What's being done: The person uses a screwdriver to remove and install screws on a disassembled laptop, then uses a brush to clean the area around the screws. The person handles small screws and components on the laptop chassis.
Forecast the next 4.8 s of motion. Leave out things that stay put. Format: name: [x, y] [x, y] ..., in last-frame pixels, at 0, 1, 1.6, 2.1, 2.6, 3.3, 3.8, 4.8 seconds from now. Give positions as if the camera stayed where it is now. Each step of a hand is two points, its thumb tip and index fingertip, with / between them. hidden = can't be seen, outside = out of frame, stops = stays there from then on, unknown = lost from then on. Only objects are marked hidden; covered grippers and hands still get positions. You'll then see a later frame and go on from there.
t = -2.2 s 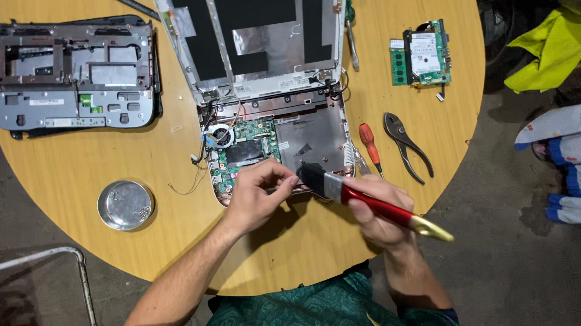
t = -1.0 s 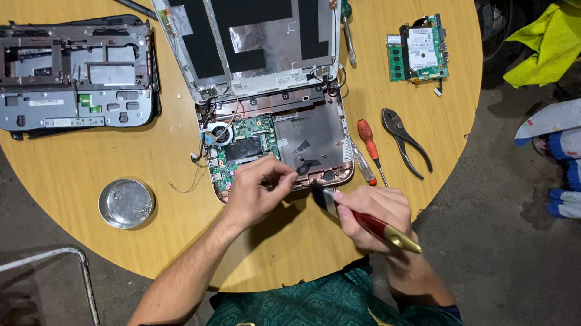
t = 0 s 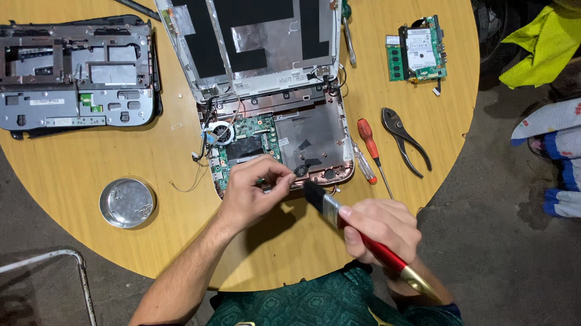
red-handled paintbrush: [361, 235] [356, 228] [355, 230] [353, 225] [344, 220] [344, 222] [421, 182] [370, 71]
small round black speaker: [300, 170] [300, 168] [298, 167] [299, 169] [298, 169] [292, 162] [301, 172] [322, 180]
left hand: [292, 176]/[290, 178] [292, 174]/[291, 176] [291, 172]/[289, 174] [291, 172]/[290, 175] [291, 173]/[289, 175] [282, 169]/[285, 169] [294, 177]/[293, 177] [310, 185]/[309, 183]
right hand: [348, 229]/[340, 217] [343, 221]/[337, 216] [336, 223]/[329, 212] [334, 218]/[328, 204] [326, 213]/[324, 206] [327, 218]/[323, 210] [416, 168]/[428, 169] [342, 157]/[343, 152]

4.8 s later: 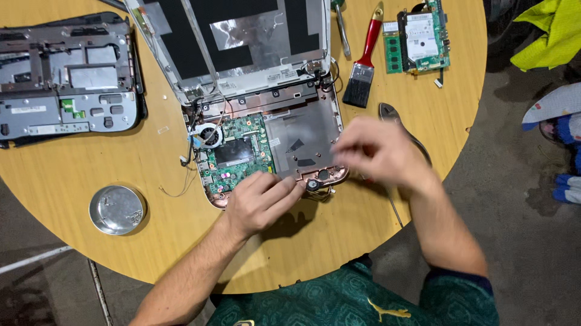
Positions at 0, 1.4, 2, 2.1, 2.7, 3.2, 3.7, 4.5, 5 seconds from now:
small round black speaker: [312, 185] [324, 176] stops
left hand: [299, 191]/[298, 188] [311, 181]/[309, 178] [313, 178]/[311, 177] [314, 182]/[311, 177] [311, 176]/[309, 176] [310, 179]/[311, 177] stops
right hand: [333, 159]/[335, 154] [335, 174]/[338, 175] [337, 172]/[339, 173] [338, 175]/[339, 171] [344, 176]/[338, 174] [341, 182]/[337, 179] [342, 173]/[341, 169] stops

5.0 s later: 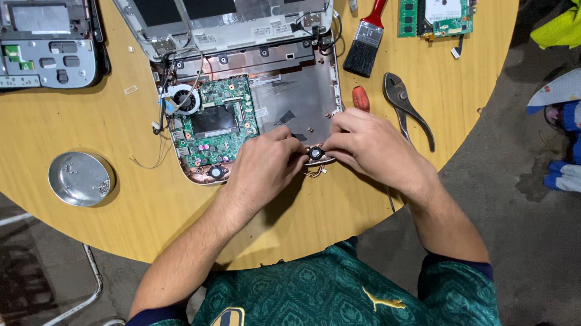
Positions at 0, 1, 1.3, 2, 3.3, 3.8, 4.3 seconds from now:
left hand: [300, 158]/[300, 155] [295, 159]/[296, 156] [297, 158]/[300, 159] [297, 167]/[301, 161] [295, 161]/[299, 160] [335, 202]/[340, 195] [332, 203]/[331, 197]
right hand: [333, 153]/[333, 150] [330, 151]/[334, 150] [328, 149]/[333, 149] [323, 154]/[323, 152] [331, 158]/[337, 157] [334, 198]/[338, 199] [375, 168]/[381, 169]

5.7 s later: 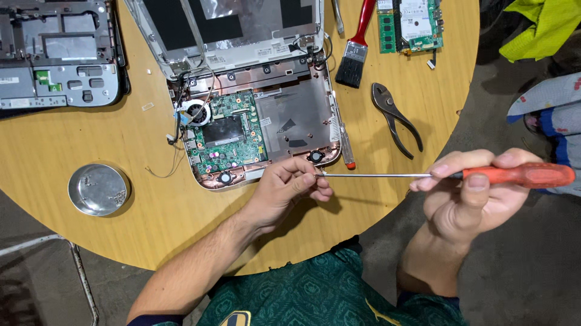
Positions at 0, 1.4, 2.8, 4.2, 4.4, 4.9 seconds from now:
long orange-handled screwdriver: [454, 176] [462, 180] [379, 143] [370, 154] [366, 156] [373, 157]
left hand: [314, 179]/[317, 177] [319, 172]/[313, 148] [303, 154]/[312, 147] [359, 159]/[362, 142] [354, 136]/[352, 166] [360, 144]/[375, 159]
right hand: [473, 173]/[498, 156] [382, 168]/[366, 167] [327, 146]/[331, 149] [365, 180]/[389, 148] [376, 167]/[386, 155] [389, 159]/[399, 168]

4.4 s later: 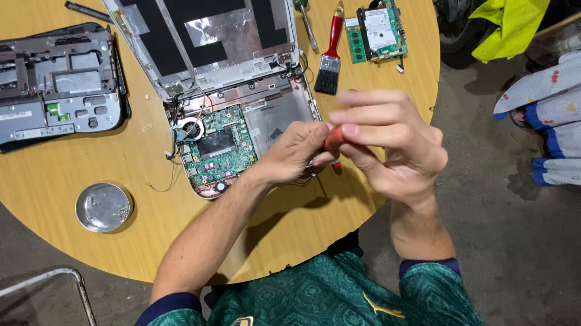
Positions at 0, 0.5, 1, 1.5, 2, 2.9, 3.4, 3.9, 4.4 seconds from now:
long orange-handled screwdriver: [333, 140] [338, 139] [342, 145] [368, 135] [414, 140] [399, 164] [388, 165] [387, 157] [383, 156]
left hand: [326, 128]/[330, 158] [332, 135]/[350, 149] [334, 140]/[348, 157] [308, 146]/[309, 140] [309, 152]/[300, 154] [282, 168]/[287, 173] [279, 175]/[283, 179] [276, 169]/[275, 158] [280, 169]/[282, 166]
right hand: [339, 146]/[346, 134] [349, 137]/[356, 142] [347, 147]/[360, 146] [335, 126]/[355, 96] [370, 131]/[357, 143] [354, 163]/[336, 174] [336, 167]/[320, 175] [341, 157]/[326, 166] [329, 158]/[317, 166]

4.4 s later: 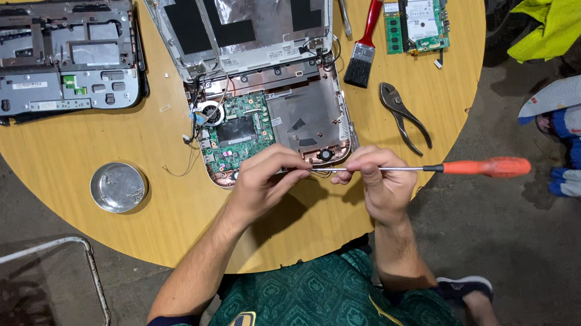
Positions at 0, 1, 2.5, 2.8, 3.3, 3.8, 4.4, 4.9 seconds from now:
long orange-handled screwdriver: [427, 168] [401, 148] [362, 152] [347, 142] [346, 150] [348, 155] [392, 101] [385, 108]
left hand: [308, 170]/[311, 167] [306, 167]/[297, 134] [342, 162]/[345, 160] [340, 160]/[339, 155] [329, 164]/[336, 168] [330, 164]/[333, 171] [292, 171]/[297, 165] [291, 172]/[294, 167]
right hand: [365, 165]/[349, 170] [342, 147]/[336, 157] [327, 158]/[335, 160] [320, 156]/[328, 154] [320, 158]/[329, 159] [321, 160]/[333, 164] [389, 158]/[379, 153] [385, 161]/[375, 156]

